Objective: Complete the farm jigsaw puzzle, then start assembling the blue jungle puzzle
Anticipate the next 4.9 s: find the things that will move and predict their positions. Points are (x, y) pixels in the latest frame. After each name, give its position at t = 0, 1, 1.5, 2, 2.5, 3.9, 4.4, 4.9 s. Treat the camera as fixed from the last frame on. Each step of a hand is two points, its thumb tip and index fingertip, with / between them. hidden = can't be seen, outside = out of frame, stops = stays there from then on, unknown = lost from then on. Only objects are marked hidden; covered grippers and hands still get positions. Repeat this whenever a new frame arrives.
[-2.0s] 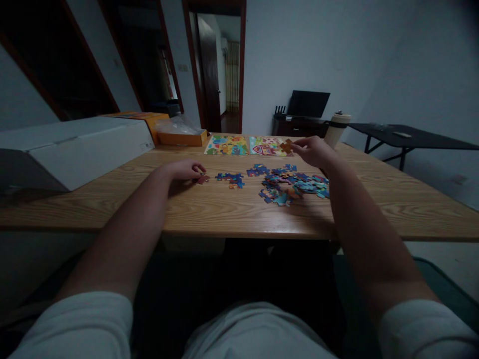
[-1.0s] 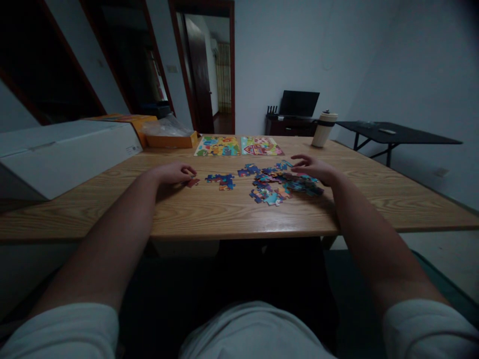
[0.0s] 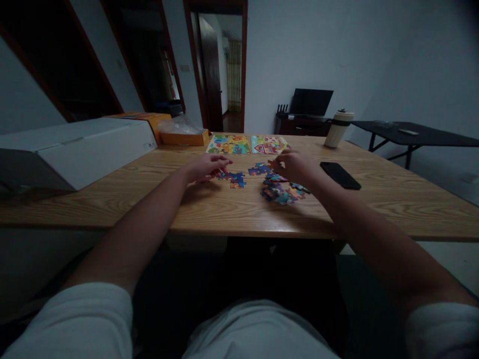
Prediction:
red and orange jigsaw piece: (273, 164) (235, 182) (231, 182) (229, 184) stops
left hand: (227, 164)/(230, 164) (227, 184)/(228, 178) (226, 180)/(229, 176) (229, 186)/(231, 176) (225, 189)/(226, 183) unknown
right hand: (272, 165)/(275, 170) (246, 181)/(241, 179) (244, 184)/(238, 181) (244, 184)/(239, 182) (243, 186)/(238, 184) (257, 167)/(251, 165) (248, 179)/(243, 174) (249, 180)/(243, 175)

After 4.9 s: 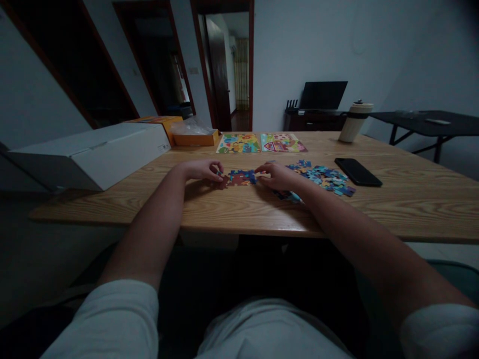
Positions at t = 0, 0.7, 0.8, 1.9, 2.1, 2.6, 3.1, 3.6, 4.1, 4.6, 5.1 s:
red jigsaw piece with blue tab: (224, 182) (224, 184) (223, 184) (233, 193) stops
left hand: (223, 182)/(223, 175) (226, 183)/(221, 179) (226, 183)/(221, 179) (231, 191)/(225, 186) (232, 192)/(227, 186) (233, 192)/(229, 185) (233, 188)/(237, 186) (234, 191)/(236, 188) (238, 183)/(238, 181) (238, 185)/(239, 178) (238, 186)/(238, 184)
right hand: (260, 179)/(254, 173) (261, 181)/(254, 176) (261, 181)/(254, 177) (241, 196)/(237, 191) (242, 192)/(240, 189) (244, 190)/(244, 191) (245, 188)/(239, 188) (244, 190)/(238, 190) (295, 136)/(291, 136) (295, 163)/(291, 158) (314, 185)/(304, 180)

